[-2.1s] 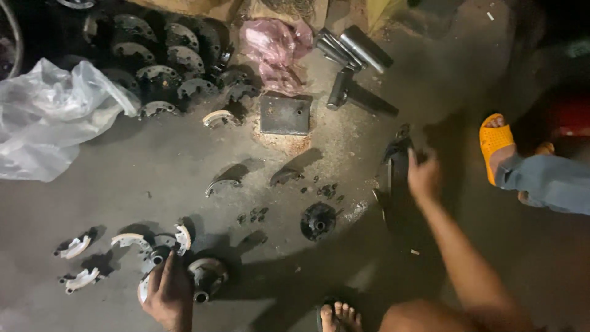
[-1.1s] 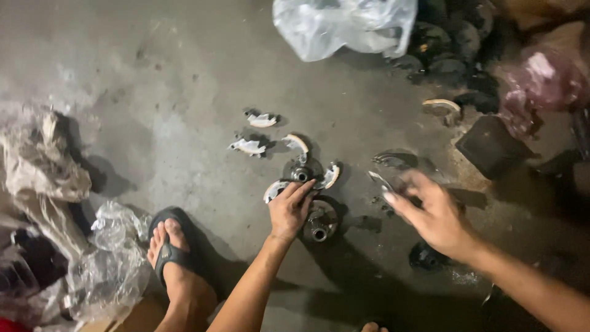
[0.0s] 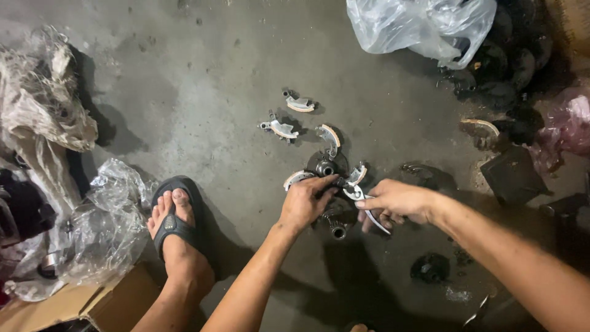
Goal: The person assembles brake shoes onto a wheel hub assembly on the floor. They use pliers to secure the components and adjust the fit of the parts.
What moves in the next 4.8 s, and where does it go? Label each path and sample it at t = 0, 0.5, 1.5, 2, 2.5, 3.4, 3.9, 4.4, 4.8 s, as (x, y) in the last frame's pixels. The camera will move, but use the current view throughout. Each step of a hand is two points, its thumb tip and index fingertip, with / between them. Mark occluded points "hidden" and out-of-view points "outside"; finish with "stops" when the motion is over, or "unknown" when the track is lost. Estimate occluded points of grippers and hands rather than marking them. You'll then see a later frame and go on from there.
metal pliers: (363, 203) (361, 196) (352, 190) (349, 191) (350, 193) (367, 163) (363, 162) (371, 142) (404, 205)
curved brake shoe: (358, 173) (358, 173) (358, 173) (358, 173) (358, 173) (353, 172) (343, 166) (349, 146) (354, 138)
curved brake shoe: (329, 138) (329, 138) (329, 138) (329, 138) (329, 138) (329, 138) (326, 132) (326, 116) (317, 131)
curved brake shoe: (296, 179) (296, 179) (296, 179) (296, 179) (296, 179) (296, 179) (299, 173) (316, 173) (351, 181)
left hand: (335, 192)/(336, 176) (334, 191)/(339, 178) (332, 190)/(338, 179) (331, 193)/(338, 180) (330, 193)/(335, 180) (327, 189)/(328, 181) (305, 181)/(297, 162) (320, 166)/(307, 163) (339, 180)/(332, 174)
right hand: (359, 204)/(364, 219) (353, 196)/(361, 212) (351, 191)/(357, 209) (348, 190)/(356, 206) (347, 194)/(356, 211) (362, 173)/(368, 181) (359, 172)/(367, 177) (356, 158)/(366, 158) (404, 211)/(413, 205)

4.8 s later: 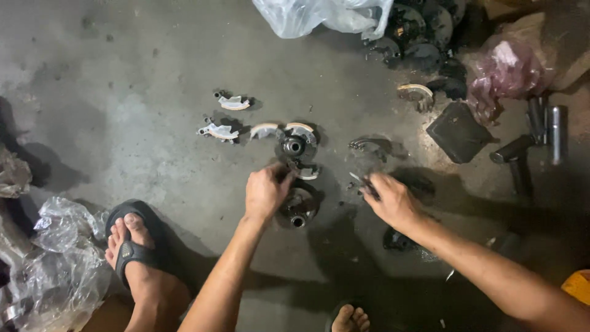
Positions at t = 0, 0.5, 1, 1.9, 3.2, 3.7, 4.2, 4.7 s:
metal pliers: (363, 184) (364, 189) (376, 178) (350, 139) (292, 123) (281, 136) (294, 155) (291, 169)
curved brake shoe: (301, 129) (308, 131) (294, 130) (271, 127) (267, 154) (268, 153) hidden hidden
curved brake shoe: (307, 172) (289, 189) stops
dark round hub plate: (295, 145) (295, 145) (308, 144) (291, 155) (281, 174) stops
left hand: (295, 174)/(288, 169) (282, 158)/(291, 142) (298, 168)/(305, 159) (281, 148)/(269, 152) (262, 171)/(252, 145) (266, 164)/(265, 149) (264, 165)/(263, 152) (260, 168)/(262, 152)
right hand: (364, 189)/(371, 181) (377, 190)/(374, 184) (371, 186)/(378, 183) (336, 158)/(340, 157) (281, 148)/(294, 145) (276, 151)/(283, 147) (298, 160)/(305, 173) (289, 160)/(291, 176)

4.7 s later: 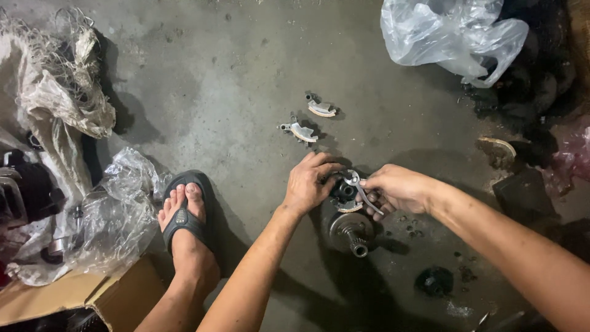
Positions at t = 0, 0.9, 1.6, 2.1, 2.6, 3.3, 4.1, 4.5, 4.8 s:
metal pliers: (362, 191) (359, 186) (359, 186) (374, 176) (424, 224) (412, 218) (417, 216) (403, 166) (376, 150)
curved brake shoe: hidden (350, 177) (353, 179) (376, 204) (393, 199) (379, 190) (378, 187) (373, 187) (367, 190)
curved brake shoe: (349, 207) (349, 207) (349, 207) (349, 207) (350, 206) (335, 205) stops
dark round hub plate: (346, 191) (346, 191) (346, 191) (346, 191) (356, 188) (357, 189) (360, 189) (352, 187) (348, 189)
left hand: (333, 181)/(341, 167) (334, 183)/(341, 170) (332, 184)/(342, 174) (338, 187)/(346, 161) (358, 202)/(361, 187) (351, 174)/(374, 156) (331, 179)/(338, 163) (349, 184)/(352, 162) (347, 183)/(354, 162)
right hand: (362, 182)/(360, 198) (357, 178)/(360, 193) (358, 179)/(362, 192) (382, 181)/(386, 189) (420, 229)/(433, 230) (414, 232)/(424, 222) (413, 223)/(427, 223) (385, 182)/(391, 176) (361, 168)/(372, 166)

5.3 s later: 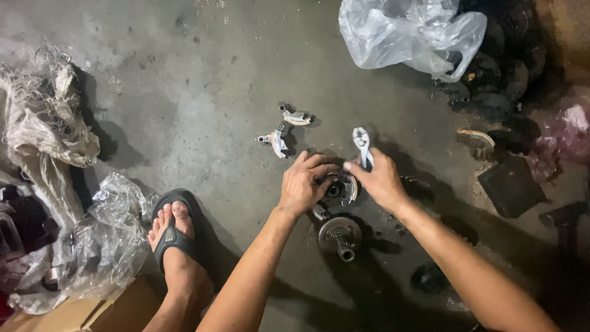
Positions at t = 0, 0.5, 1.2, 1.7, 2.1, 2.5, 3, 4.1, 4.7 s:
metal pliers: (363, 148) (358, 195) (358, 185) (353, 179) (372, 165) (368, 169) stops
curved brake shoe: (351, 188) (350, 187) (349, 186) (349, 187) (352, 188) (352, 188) (352, 188) (347, 201) (351, 210)
curved brake shoe: (320, 212) (320, 212) (320, 212) (320, 212) (320, 212) (320, 212) (320, 212) (300, 188) (301, 188)
left hand: (330, 182)/(338, 167) (331, 181)/(335, 165) (328, 182)/(334, 166) (328, 180)/(334, 166) (310, 210)/(310, 166) (345, 222)/(357, 205) (379, 227)/(374, 227) (323, 205)/(323, 196) (314, 199)/(312, 193)
right hand: (348, 165)/(360, 164) (356, 185)/(356, 201) (353, 177)/(356, 192) (352, 176)/(355, 193) (375, 173)/(382, 177) (413, 228)/(414, 221) (417, 242)/(411, 230) (354, 200)/(354, 191) (348, 187)/(355, 183)

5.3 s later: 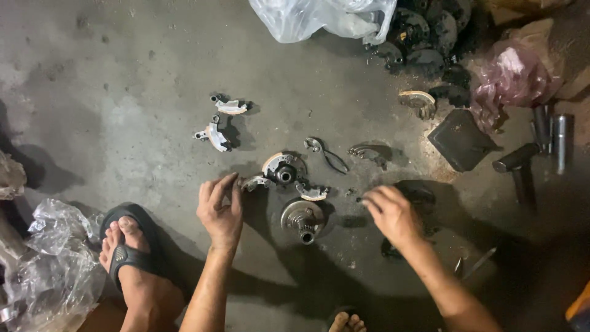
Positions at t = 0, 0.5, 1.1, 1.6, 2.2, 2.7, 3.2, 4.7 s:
curved brake shoe: (312, 193) (312, 193) (312, 193) (312, 193) (312, 187) (299, 170) (295, 167) (290, 164)
curved brake shoe: (276, 162) (276, 162) (258, 156) (260, 157) (264, 156) (262, 160) (261, 161) (252, 149)
curved brake shoe: (256, 183) (256, 183) (256, 183) (260, 186) (274, 196) (271, 193) (273, 191) (262, 178)
dark round hub plate: (286, 173) (286, 173) (286, 173) (286, 173) (286, 173) (280, 176) (280, 174) (274, 163)
left hand: (237, 182)/(233, 176) (256, 176)/(248, 162) (231, 170)/(225, 162) (237, 190)/(231, 179) (264, 215)/(245, 181) (263, 209)/(246, 155) (267, 203)/(249, 161) (261, 203)/(247, 138)
right hand: (366, 201)/(366, 195) (321, 187)/(323, 178) (261, 171)/(262, 167) (271, 173)/(261, 166) (317, 194)/(318, 173) (295, 186)/(294, 160) (291, 182)/(288, 156) (276, 203)/(271, 139)

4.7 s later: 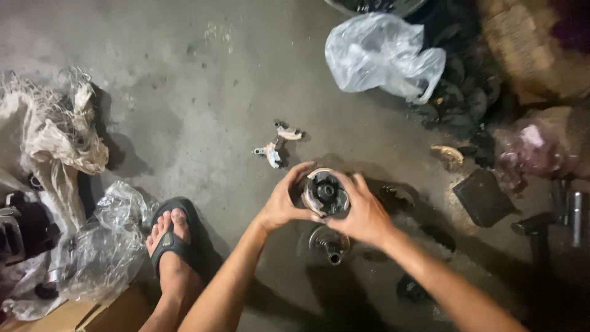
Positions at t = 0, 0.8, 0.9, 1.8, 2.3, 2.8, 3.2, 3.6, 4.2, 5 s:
curved brake shoe: (341, 196) (396, 282) (396, 285) (394, 285) (392, 284) (392, 269) (386, 268) (387, 266) (385, 281) (382, 279)
curved brake shoe: (318, 174) (364, 220) (367, 225) (360, 226) (357, 226) (354, 229) (347, 233) (348, 232) (355, 236) (352, 225)
curved brake shoe: (312, 203) (350, 278) (350, 281) (349, 280) (348, 282) (345, 281) stops
dark round hub plate: (326, 192) (375, 264) (375, 268) (374, 270) (370, 269) (365, 268) (361, 266) (362, 266) (366, 270) (362, 267)
left hand: (319, 221)/(316, 165) (344, 202)/(400, 241) (349, 205)/(400, 241) (353, 210)/(402, 247) (348, 209)/(399, 249) (336, 204)/(394, 243) (342, 207)/(385, 234) (346, 214)/(386, 241) (334, 204)/(389, 243) (335, 207)/(384, 238)
right hand: (327, 226)/(334, 170) (366, 244)/(363, 215) (373, 240)/(373, 210) (382, 257)/(363, 236) (374, 254)/(364, 235) (368, 297)/(361, 228) (359, 282)/(356, 231) (361, 279)/(358, 223) (364, 257)/(356, 228) (375, 250)/(353, 243)

